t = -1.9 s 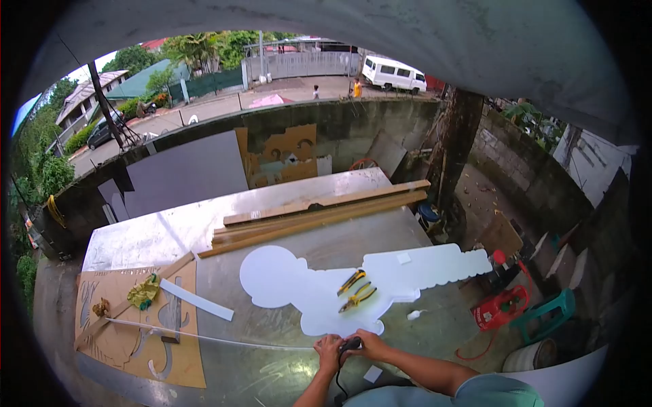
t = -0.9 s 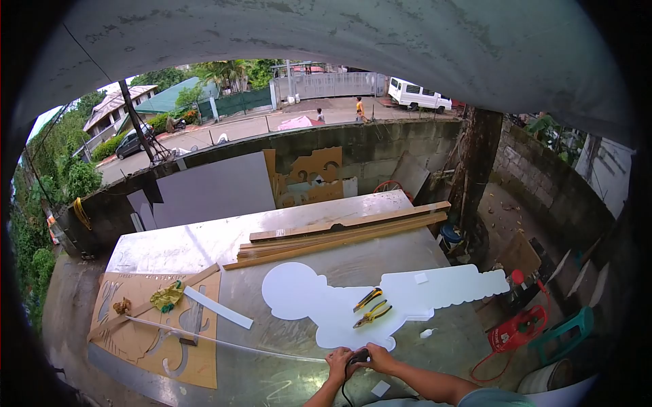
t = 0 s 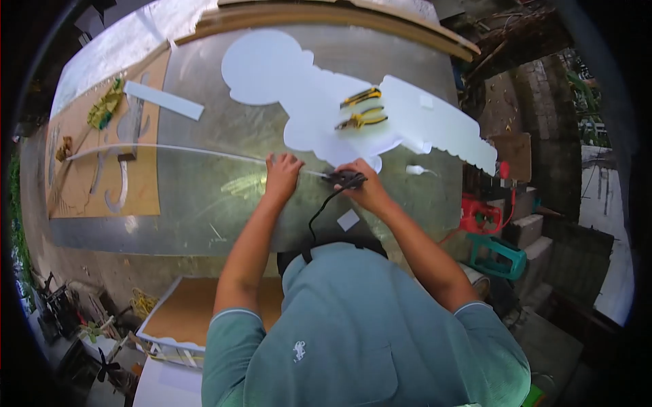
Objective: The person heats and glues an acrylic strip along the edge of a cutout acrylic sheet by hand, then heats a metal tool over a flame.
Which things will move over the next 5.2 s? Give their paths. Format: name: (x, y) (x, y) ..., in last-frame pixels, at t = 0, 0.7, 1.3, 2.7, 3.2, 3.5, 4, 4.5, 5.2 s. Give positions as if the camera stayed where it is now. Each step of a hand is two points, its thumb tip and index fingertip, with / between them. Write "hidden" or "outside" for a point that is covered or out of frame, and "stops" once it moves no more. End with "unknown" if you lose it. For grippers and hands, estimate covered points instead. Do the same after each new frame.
black hair straightener: (345, 179) (343, 178) (359, 183) stops
long white acrylic strip: (199, 151) (215, 155) (223, 156) (191, 153) stops
left hand: (296, 173)/(302, 164) (294, 173)/(300, 171) (293, 171)/(300, 169) (277, 196)/(275, 184) (265, 227)/(263, 220) (263, 232)/(260, 226) (261, 233)/(259, 228) (263, 236)/(261, 232) (263, 238)/(260, 235)

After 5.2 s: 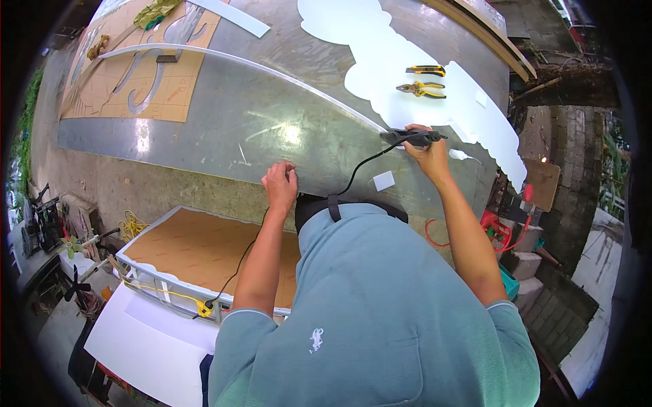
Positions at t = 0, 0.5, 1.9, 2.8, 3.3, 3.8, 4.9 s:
black hair straightener: (413, 137) (413, 137) (414, 137) (413, 138) (411, 140) (288, 145) (290, 143)
left hand: (293, 172)/(291, 167) (293, 173)/(292, 168) (291, 175)/(290, 171) (290, 178)/(290, 174) (289, 177)/(288, 174) (296, 195)/(306, 184) (287, 142)/(277, 127)
right hand: (404, 142)/(409, 128) (404, 143)/(409, 130) (403, 144)/(408, 130) (403, 144)/(409, 129) (403, 150)/(408, 128) (298, 181)/(287, 174) (417, 144)/(417, 155)

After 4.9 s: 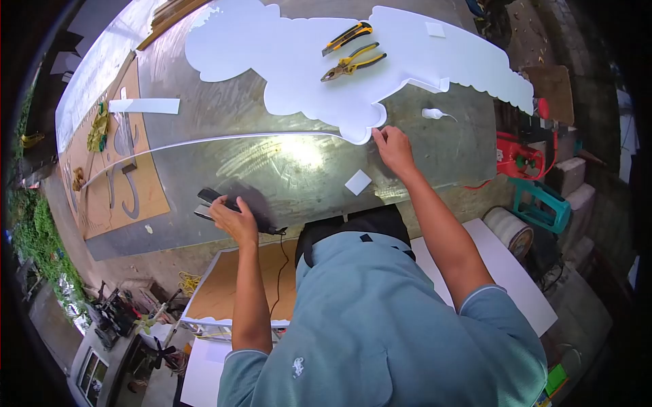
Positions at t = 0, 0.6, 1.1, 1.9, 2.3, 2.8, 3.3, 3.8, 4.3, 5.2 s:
black hair straightener: (234, 212) (225, 198) stops
long white acrylic strip: (209, 139) (214, 142) (220, 132) (229, 140) (235, 131) (237, 126) (242, 143) (235, 143) (246, 147) (263, 131)
white cutout acrylic sheet: (331, 66) (335, 67) (335, 81) (337, 94) (337, 94) (333, 96) (348, 98) (346, 93) (331, 97) (344, 94)
left hand: (242, 200)/(225, 194) (269, 140)/(279, 131) (280, 137)/(291, 130) (310, 147)/(319, 143) (307, 141)/(323, 138) (312, 138)/(328, 135) (312, 149)/(326, 145) (312, 148)/(328, 143) (329, 150)/(336, 147) (334, 138)/(348, 135)
right hand: (372, 130)/(381, 139) (369, 125)/(386, 122) (376, 137)/(392, 131) (388, 139)/(400, 135) (395, 130)/(391, 126) (394, 133)/(390, 126) (395, 139)/(393, 130) (400, 112)/(408, 105) (398, 87)/(398, 78) (394, 85)/(397, 78)

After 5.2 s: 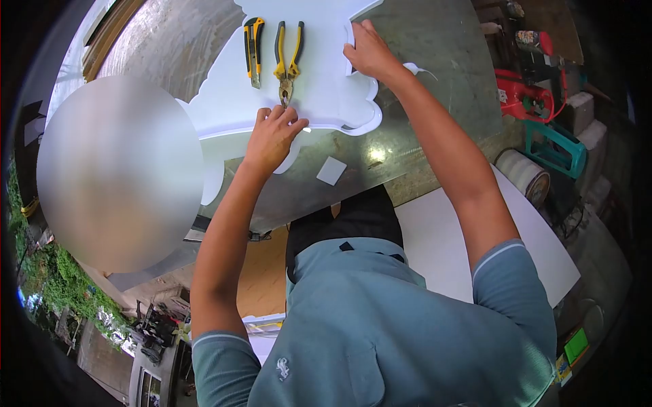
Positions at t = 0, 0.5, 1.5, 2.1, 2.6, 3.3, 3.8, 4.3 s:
black hair straightener: (200, 228) (200, 228) (203, 246) (178, 248) (179, 273) (175, 257) (178, 254) (189, 266)
long white acrylic strip: (224, 132) (227, 145) (227, 129) stops
white cutout acrylic sheet: (290, 71) (294, 82) (270, 112) (270, 112) (280, 104) (257, 111) (270, 110) (289, 107)
left hand: (286, 131)/(303, 123) (300, 149)/(311, 142) (231, 238)/(227, 246) (195, 242)/(196, 254) (239, 169)/(218, 151) (193, 249)/(196, 259) (191, 248)/(200, 253) (243, 190)/(220, 179)
right hand: (346, 46)/(350, 34) (347, 59)/(353, 49) (373, 80)/(370, 59) (412, 109)/(410, 92) (372, 98)/(373, 81) (373, 93)/(361, 86) (378, 92)/(366, 84) (381, 94)/(366, 87)

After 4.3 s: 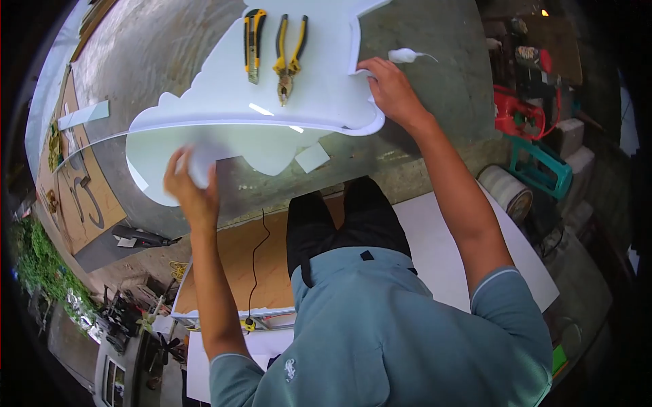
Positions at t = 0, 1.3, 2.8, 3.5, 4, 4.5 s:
long white acrylic strip: (224, 122) (204, 113) (206, 121) (229, 106) (225, 94) (221, 92)
white cutout acrylic sheet: (275, 81) (270, 77) (274, 86) (288, 77) (284, 78) (277, 82)
yellow-handled pliers: (287, 65) (287, 65) (301, 84) (432, 104) (447, 123) (450, 127)
small white acrylic square: (312, 158) (312, 158) (312, 158) (312, 158) (312, 158) (335, 165)
left hand: (212, 165)/(188, 147) (275, 119)/(296, 112) (298, 135)/(312, 125) (329, 123)/(346, 122) (330, 125)/(343, 123) (330, 119)/(345, 118)
right hand: (375, 79)/(360, 69) (366, 80)/(360, 70) (301, 66)/(290, 64) (428, 127)/(449, 108) (450, 133)/(461, 131) (331, 179)/(357, 159)

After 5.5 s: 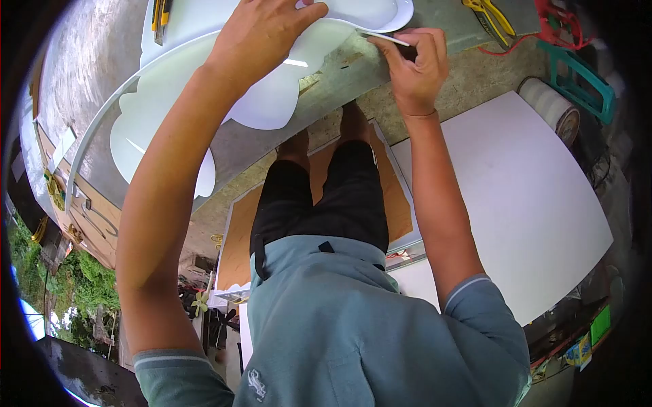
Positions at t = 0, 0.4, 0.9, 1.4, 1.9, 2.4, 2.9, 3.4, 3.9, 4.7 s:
long white acrylic strip: (178, 47) (186, 42) (183, 38) (180, 35) (185, 35) (180, 46) (175, 46) (172, 44) (174, 41) (192, 39)
white cutout acrylic sheet: (199, 36) (207, 21) outside outside outside (204, 23) (205, 14) outside outside outside
small white acrylic square: (387, 39) (384, 37) (381, 43) (377, 47) (377, 42) (382, 37) (381, 37) (374, 42) (372, 44) (400, 29)
right hand: (373, 38)/(398, 40) (368, 35)/(402, 38) (372, 33)/(402, 38) (376, 37)/(392, 34) (375, 36)/(397, 39) (366, 36)/(391, 34) (365, 36)/(391, 33) (377, 38)/(392, 31) (380, 40)/(391, 29) (408, 21)/(418, 15)

